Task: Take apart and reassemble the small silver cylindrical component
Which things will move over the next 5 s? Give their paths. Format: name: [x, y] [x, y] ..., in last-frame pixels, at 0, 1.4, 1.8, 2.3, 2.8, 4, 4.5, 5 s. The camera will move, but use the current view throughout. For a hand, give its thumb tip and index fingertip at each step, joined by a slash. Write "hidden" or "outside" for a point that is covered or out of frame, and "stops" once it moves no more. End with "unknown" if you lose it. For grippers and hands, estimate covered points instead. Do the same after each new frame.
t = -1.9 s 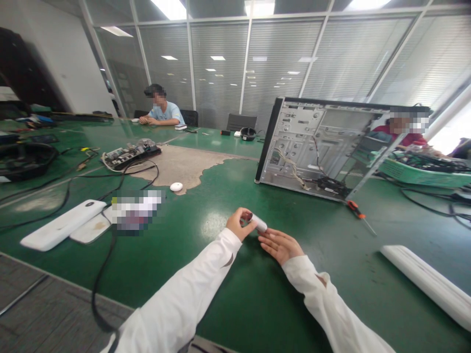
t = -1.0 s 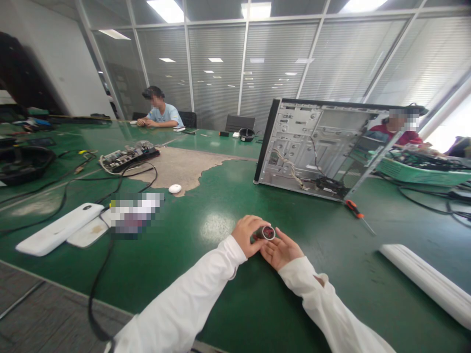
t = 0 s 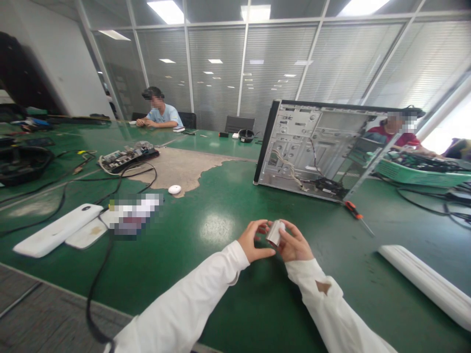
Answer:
small silver cylinder: [275, 233] [268, 228] [271, 232] [273, 232] [263, 239] stops
left hand: [275, 255]/[269, 223] [265, 238]/[261, 227] [268, 240]/[274, 240] [273, 250]/[269, 222] [268, 246]/[269, 234] [259, 241]/[260, 228] [269, 253]/[264, 235] [269, 252]/[267, 236]
right hand: [281, 231]/[282, 222] [279, 232]/[279, 224] [275, 232]/[276, 227] [270, 241]/[278, 223] [269, 246]/[262, 236] [267, 244]/[267, 230] [269, 240]/[264, 232] [274, 235]/[271, 233]

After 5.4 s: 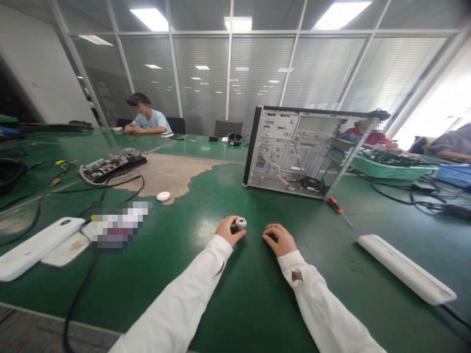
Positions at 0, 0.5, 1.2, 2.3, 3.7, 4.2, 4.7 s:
small silver cylinder: [239, 225] [240, 226] [239, 226] [239, 227] hidden hidden [422, 289]
left hand: [244, 234]/[242, 222] [242, 237]/[238, 220] [241, 237]/[238, 221] [241, 236]/[239, 222] [251, 244]/[255, 238] stops
right hand: [265, 235]/[264, 235] [278, 226]/[277, 223] [275, 229]/[273, 225] [274, 230]/[272, 226] [321, 254]/[320, 250] unknown

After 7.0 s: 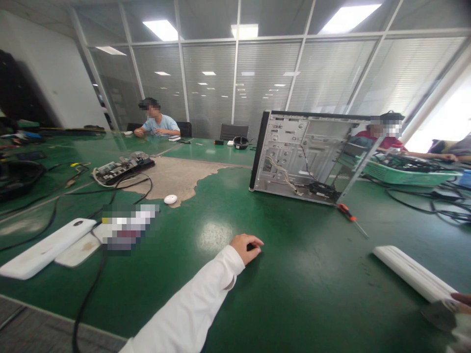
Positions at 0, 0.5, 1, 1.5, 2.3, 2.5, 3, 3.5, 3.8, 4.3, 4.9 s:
small silver cylinder: hidden hidden [368, 267] [263, 238] [254, 236] [255, 235] [253, 231] [251, 231] [255, 234] [260, 239] [267, 239]
left hand: [259, 250]/[264, 246] [260, 250]/[264, 246] [260, 250]/[264, 246] [259, 254]/[259, 232] [255, 248]/[250, 237] [255, 246]/[250, 236] [251, 236]/[247, 228] [252, 237]/[251, 227] [256, 241]/[256, 229] [260, 248]/[263, 234] [268, 255]/[263, 229]

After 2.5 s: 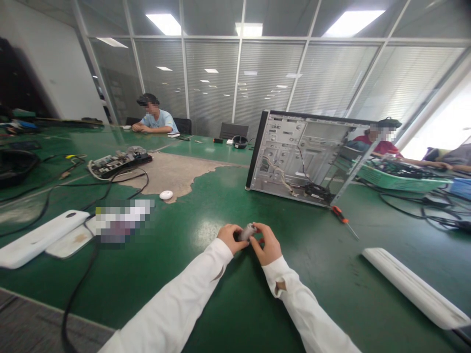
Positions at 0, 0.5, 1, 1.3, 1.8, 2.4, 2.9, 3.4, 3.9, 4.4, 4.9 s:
small silver cylinder: [247, 232] [245, 228] [243, 229] [247, 231] [252, 237] [259, 237] [256, 234] [253, 233] [246, 235] [247, 232] [253, 233]
left hand: [247, 244]/[243, 234] [244, 233]/[240, 226] [245, 235]/[243, 225] [248, 239]/[248, 227] [252, 245]/[255, 232] [258, 253]/[256, 227] [258, 246]/[254, 229] [252, 245]/[252, 231] [250, 242]/[252, 230] [246, 237]/[249, 225] [253, 240]/[250, 230]
right hand: [253, 238]/[253, 226] [253, 240]/[254, 231] [253, 236]/[249, 239] [257, 230]/[250, 239] [258, 231]/[253, 237] [264, 232]/[264, 228] [259, 237]/[266, 225] [257, 241]/[258, 227] [254, 245]/[246, 236] [257, 241]/[249, 234] [260, 238]/[260, 223]

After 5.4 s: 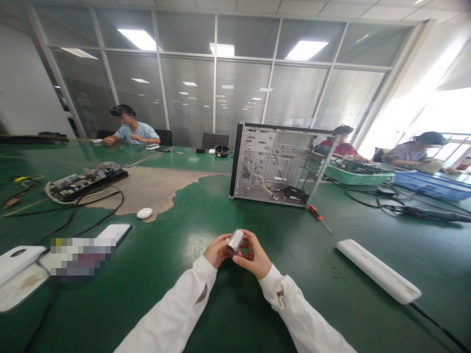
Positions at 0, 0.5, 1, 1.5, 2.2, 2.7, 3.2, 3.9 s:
small silver cylinder: [235, 242] [236, 247] [236, 251] [235, 246] [235, 255] [232, 244] [227, 241] [231, 246]
left hand: [231, 240]/[235, 237] [233, 240]/[237, 240] [238, 249]/[234, 241] [233, 241]/[237, 238] [240, 251]/[237, 246] [237, 253]/[230, 232] [233, 252]/[229, 233] [232, 255]/[232, 242]
right hand: [235, 257]/[241, 232] [236, 263]/[240, 237] [236, 266]/[239, 238] [234, 264]/[238, 236] [232, 272]/[236, 244] [234, 266]/[234, 241] [254, 237]/[257, 230] [241, 250]/[237, 240]

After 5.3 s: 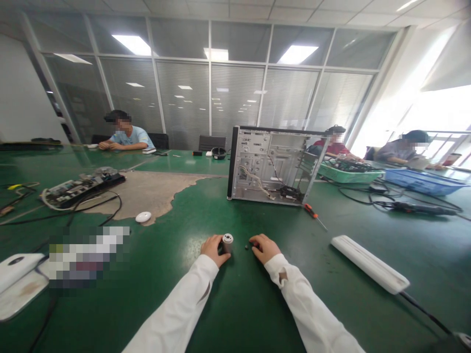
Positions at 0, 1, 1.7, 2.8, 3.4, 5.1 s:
small silver cylinder: [227, 244] [227, 244] [228, 245] hidden [370, 279] [370, 280]
right hand: [256, 249]/[250, 243] [258, 247]/[252, 238] [256, 239]/[256, 229] [347, 241]/[342, 233] [267, 241]/[258, 240] [367, 265]/[374, 268]

